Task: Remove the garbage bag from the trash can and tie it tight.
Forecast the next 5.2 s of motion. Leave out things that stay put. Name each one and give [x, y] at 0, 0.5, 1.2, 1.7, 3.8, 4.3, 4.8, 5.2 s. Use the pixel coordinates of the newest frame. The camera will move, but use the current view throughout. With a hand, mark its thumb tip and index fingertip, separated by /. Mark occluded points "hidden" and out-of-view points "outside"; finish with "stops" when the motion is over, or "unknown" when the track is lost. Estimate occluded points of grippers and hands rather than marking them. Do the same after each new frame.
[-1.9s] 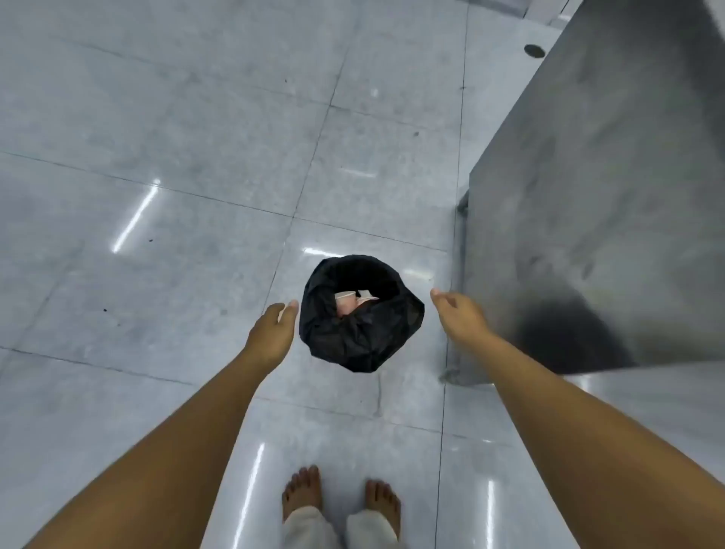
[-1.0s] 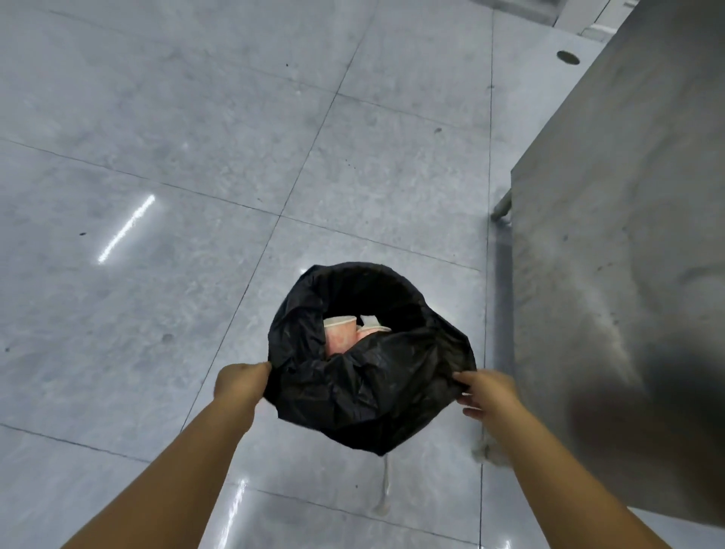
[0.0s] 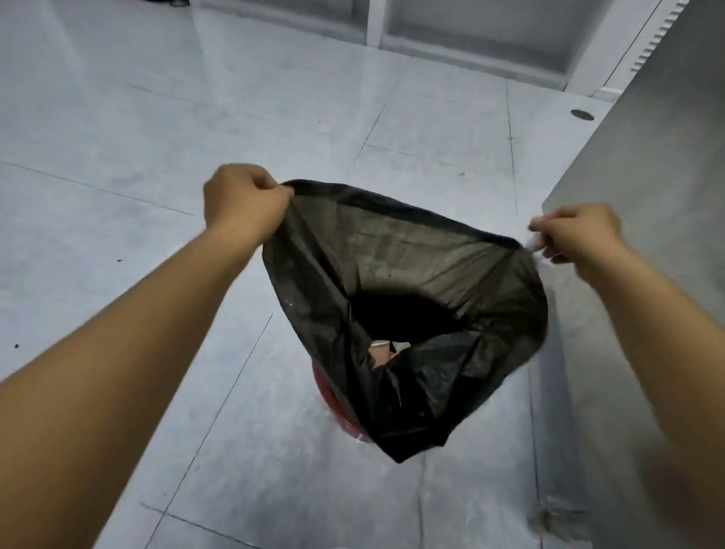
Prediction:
translucent white plastic tie strip: hidden hidden hidden hidden hidden [537, 311] [481, 333] [479, 357]
left hand: [292, 187]/[285, 202] [351, 393]/[351, 390] [240, 234]/[246, 239] [413, 307]/[377, 231] [426, 292]/[409, 273] unknown
right hand: [526, 222]/[526, 230] [484, 383]/[499, 389] [624, 301]/[609, 287] [465, 253]/[450, 264] unknown

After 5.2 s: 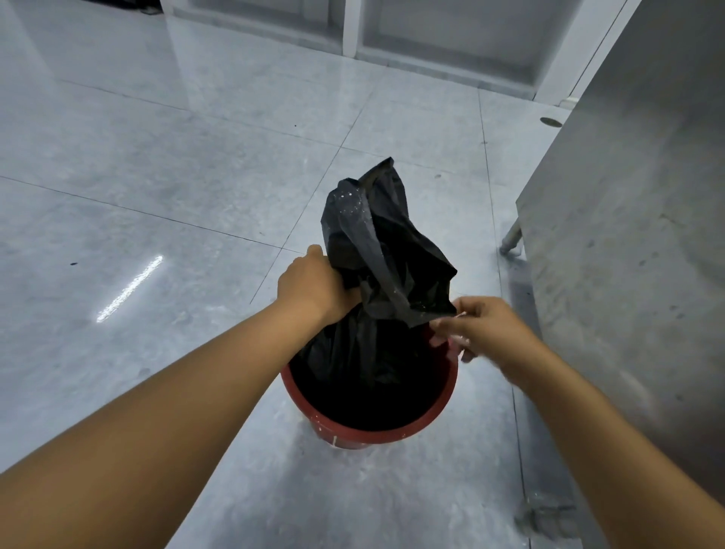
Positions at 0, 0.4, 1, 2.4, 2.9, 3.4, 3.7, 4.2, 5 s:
black garbage bag: [379, 300] [381, 306] [397, 302] [384, 296] [380, 305] [380, 305] [380, 305] [373, 320] [373, 318]
translucent white plastic tie strip: [455, 345] [359, 373] [360, 346] [372, 344] [365, 331] [371, 355] [374, 338] [343, 329] hidden
left hand: [359, 277]/[334, 277] [353, 306]/[353, 321] [379, 341]/[365, 318] [370, 347]/[365, 338] [359, 337]/[360, 332] [341, 347]/[335, 348] [325, 326]/[318, 330] [345, 333]/[339, 321] [362, 322]/[359, 331]
right hand: [430, 325]/[434, 327] [371, 367]/[360, 365] [376, 343]/[370, 347] [351, 373]/[371, 360] [376, 345]/[370, 320] [404, 363]/[410, 374] [428, 343]/[441, 352] [402, 325]/[412, 314] [418, 283]/[415, 267]

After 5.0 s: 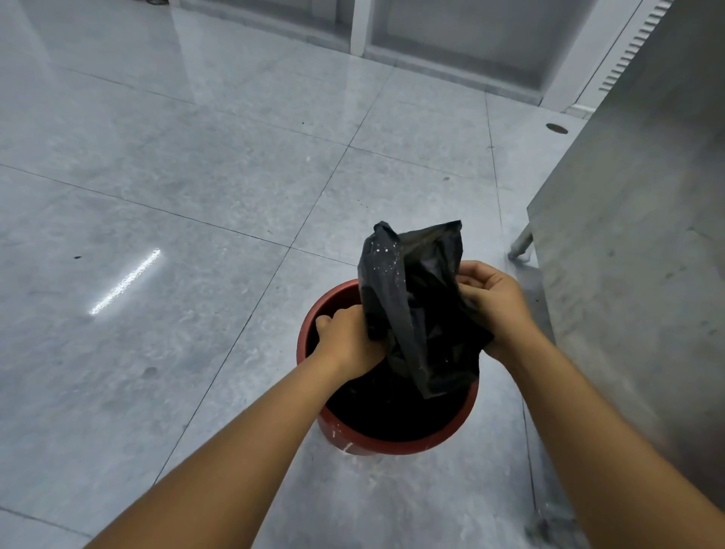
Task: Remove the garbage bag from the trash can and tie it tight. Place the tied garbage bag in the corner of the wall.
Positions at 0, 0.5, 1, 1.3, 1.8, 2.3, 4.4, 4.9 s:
black garbage bag: [413, 328] [484, 242] hidden hidden hidden hidden outside outside
left hand: [384, 327]/[382, 337] [416, 238]/[426, 250] unknown
right hand: [442, 290]/[440, 274] [518, 248]/[504, 250] unknown

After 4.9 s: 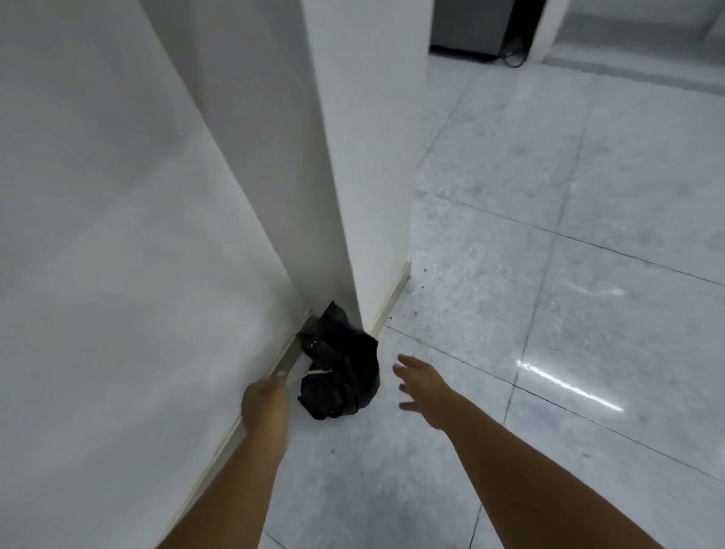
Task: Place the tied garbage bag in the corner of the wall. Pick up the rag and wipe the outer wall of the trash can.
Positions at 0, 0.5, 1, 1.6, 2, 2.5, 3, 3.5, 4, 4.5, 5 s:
left hand: [280, 369]/[286, 381] [463, 410]/[463, 441] unknown
right hand: [394, 365]/[397, 357] outside unknown

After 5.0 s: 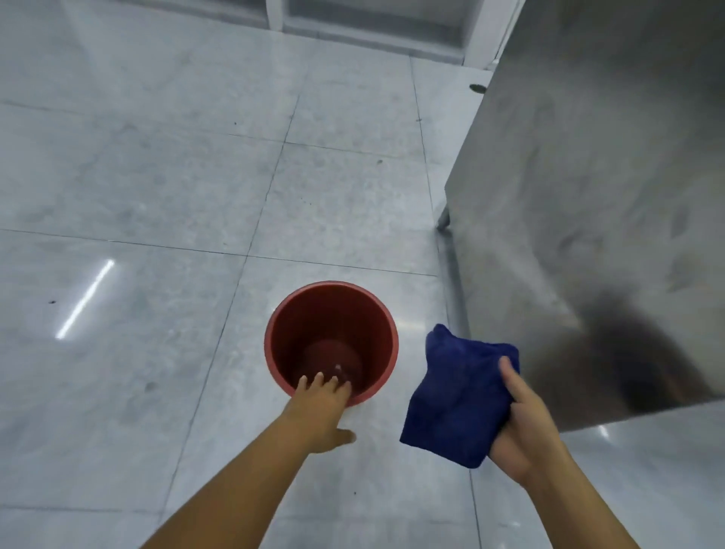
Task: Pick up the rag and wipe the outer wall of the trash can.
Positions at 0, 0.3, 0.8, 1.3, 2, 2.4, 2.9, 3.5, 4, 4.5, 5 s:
red plastic trash can: [331, 342] [332, 340] [311, 353] [312, 373] [315, 387] [329, 375] [321, 378] [329, 384] [314, 335] [307, 353] [314, 353]
dark blue rag: [459, 396] [445, 377] [382, 371] [317, 333] [394, 378] [340, 318] [333, 335] [412, 389] [351, 319] [355, 343] [381, 390]
left hand: [356, 429]/[350, 378] [376, 392]/[376, 376] [341, 365]/[351, 347] [328, 329]/[343, 339] [320, 365]/[335, 354] [342, 367]/[361, 338] [314, 318]/[335, 341] [332, 355]/[339, 359] [339, 350]/[342, 342] [327, 399]/[352, 355] [337, 403]/[344, 328]
right hand: [500, 364]/[466, 362] [491, 369]/[454, 354] [387, 337]/[359, 350] [312, 334]/[313, 306] [410, 352]/[393, 358] [343, 320]/[339, 307] [336, 339]/[338, 317] [438, 364]/[426, 369] [363, 302]/[340, 306] [360, 322]/[351, 320] [412, 357]/[401, 361]

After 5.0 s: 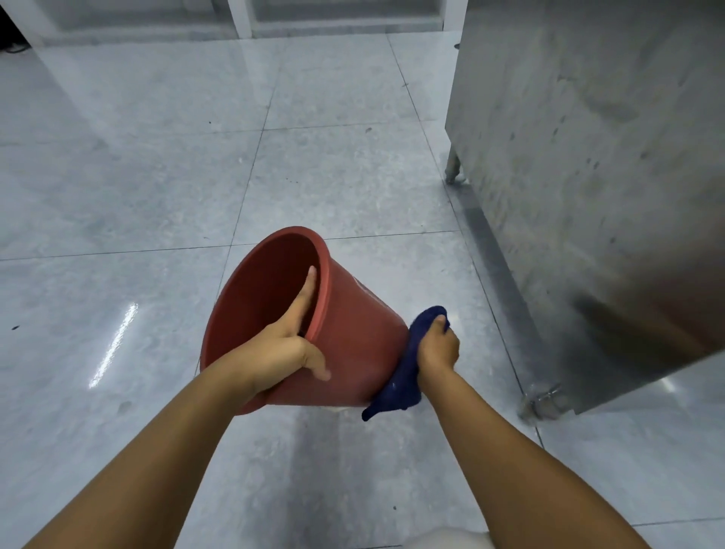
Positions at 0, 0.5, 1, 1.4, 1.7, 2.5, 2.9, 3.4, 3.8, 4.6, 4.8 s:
red plastic trash can: [306, 326] [302, 352] [292, 396] [295, 380] [308, 333] [321, 355] [327, 366] [311, 338] [333, 342] [322, 369] [318, 374]
dark blue rag: [408, 368] [303, 299] [350, 361] [396, 364] [404, 310] [362, 290] [409, 343] [405, 301] [312, 292] [419, 318] [324, 322]
left hand: [334, 375]/[330, 269] [299, 378]/[310, 369] [312, 285]/[338, 316] [307, 281]/[331, 306] [321, 323]/[334, 288] [299, 387]/[333, 328] [321, 299]/[340, 317] [300, 272]/[316, 287] [276, 279]/[313, 277] [295, 368]/[310, 346] [313, 371]/[333, 337]
right hand: [440, 315]/[427, 327] [289, 232]/[277, 262] [309, 278]/[303, 304] [392, 294]/[381, 309] [425, 253]/[400, 267] [359, 275]/[354, 288] [403, 297]/[399, 312] [414, 242]/[403, 262] [278, 284]/[278, 272] [436, 268]/[420, 289] [312, 250]/[310, 281]

